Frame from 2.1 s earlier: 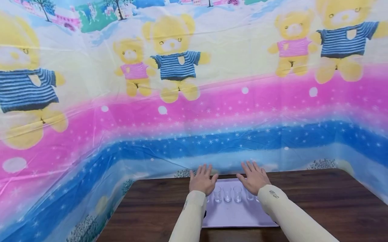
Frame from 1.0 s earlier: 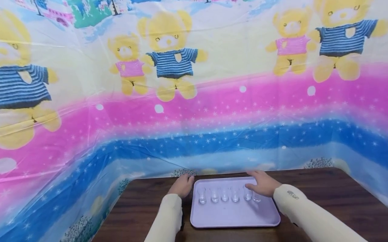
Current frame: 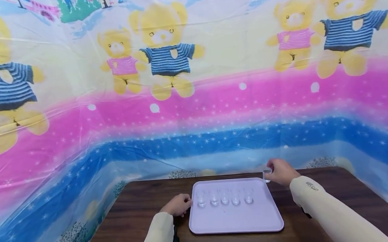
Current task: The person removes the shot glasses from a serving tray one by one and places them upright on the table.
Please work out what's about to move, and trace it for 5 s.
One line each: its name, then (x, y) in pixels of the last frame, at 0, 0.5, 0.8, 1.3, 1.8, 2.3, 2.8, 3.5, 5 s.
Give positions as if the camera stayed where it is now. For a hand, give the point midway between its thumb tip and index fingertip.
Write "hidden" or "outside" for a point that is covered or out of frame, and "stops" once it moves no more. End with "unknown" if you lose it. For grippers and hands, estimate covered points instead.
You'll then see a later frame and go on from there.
clear shot glass: (249, 196) (249, 196) (249, 196) (249, 196) (249, 195) (255, 189) (274, 183) (275, 187) (275, 183)
right hand: (258, 171) (264, 174) (260, 171) (245, 182) (242, 187) (248, 182) (266, 177) (268, 181) (231, 188)

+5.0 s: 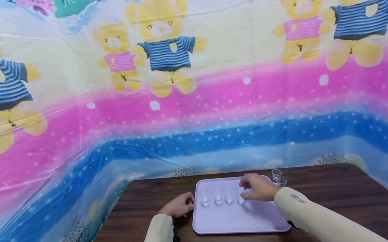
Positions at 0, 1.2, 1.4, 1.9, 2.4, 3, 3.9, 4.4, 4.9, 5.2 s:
clear shot glass: (241, 196) (286, 193) stops
clear shot glass: (230, 196) (230, 196) (230, 196) (230, 196) (230, 196) (230, 196) (231, 195) (250, 193) (281, 197) (288, 202)
right hand: (235, 188) (277, 186) (277, 186) (273, 181) (252, 180) (234, 182) (225, 187) (243, 186) (271, 189) (278, 193)

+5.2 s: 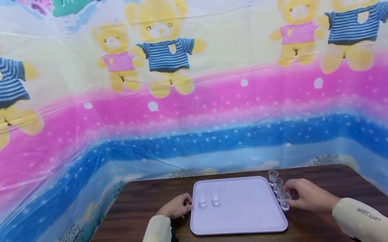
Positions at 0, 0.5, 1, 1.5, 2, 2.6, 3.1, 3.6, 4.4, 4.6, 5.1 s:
clear shot glass: (216, 198) (216, 198) (216, 198) (216, 198) (216, 198) (216, 196) (226, 194) (254, 191) (284, 201) (290, 208) (292, 211)
right hand: (275, 194) (277, 196) (273, 190) (247, 183) (227, 182) (210, 189) (219, 187) (246, 185) (275, 195) (281, 200) (282, 203)

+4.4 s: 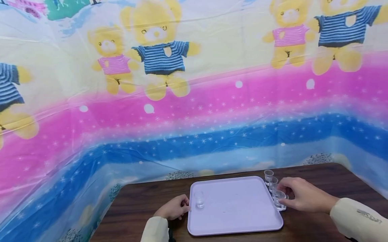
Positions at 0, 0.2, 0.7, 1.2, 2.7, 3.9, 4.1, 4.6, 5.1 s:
clear shot glass: (279, 200) (285, 207) (287, 210) (283, 209) stops
clear shot glass: (200, 200) (200, 200) (200, 200) (200, 200) (200, 200) (205, 200) (211, 201) (235, 199) (258, 204)
right hand: (270, 194) (276, 199) (277, 202) (271, 195) (207, 188) (199, 193) (204, 194) (226, 193) (248, 197)

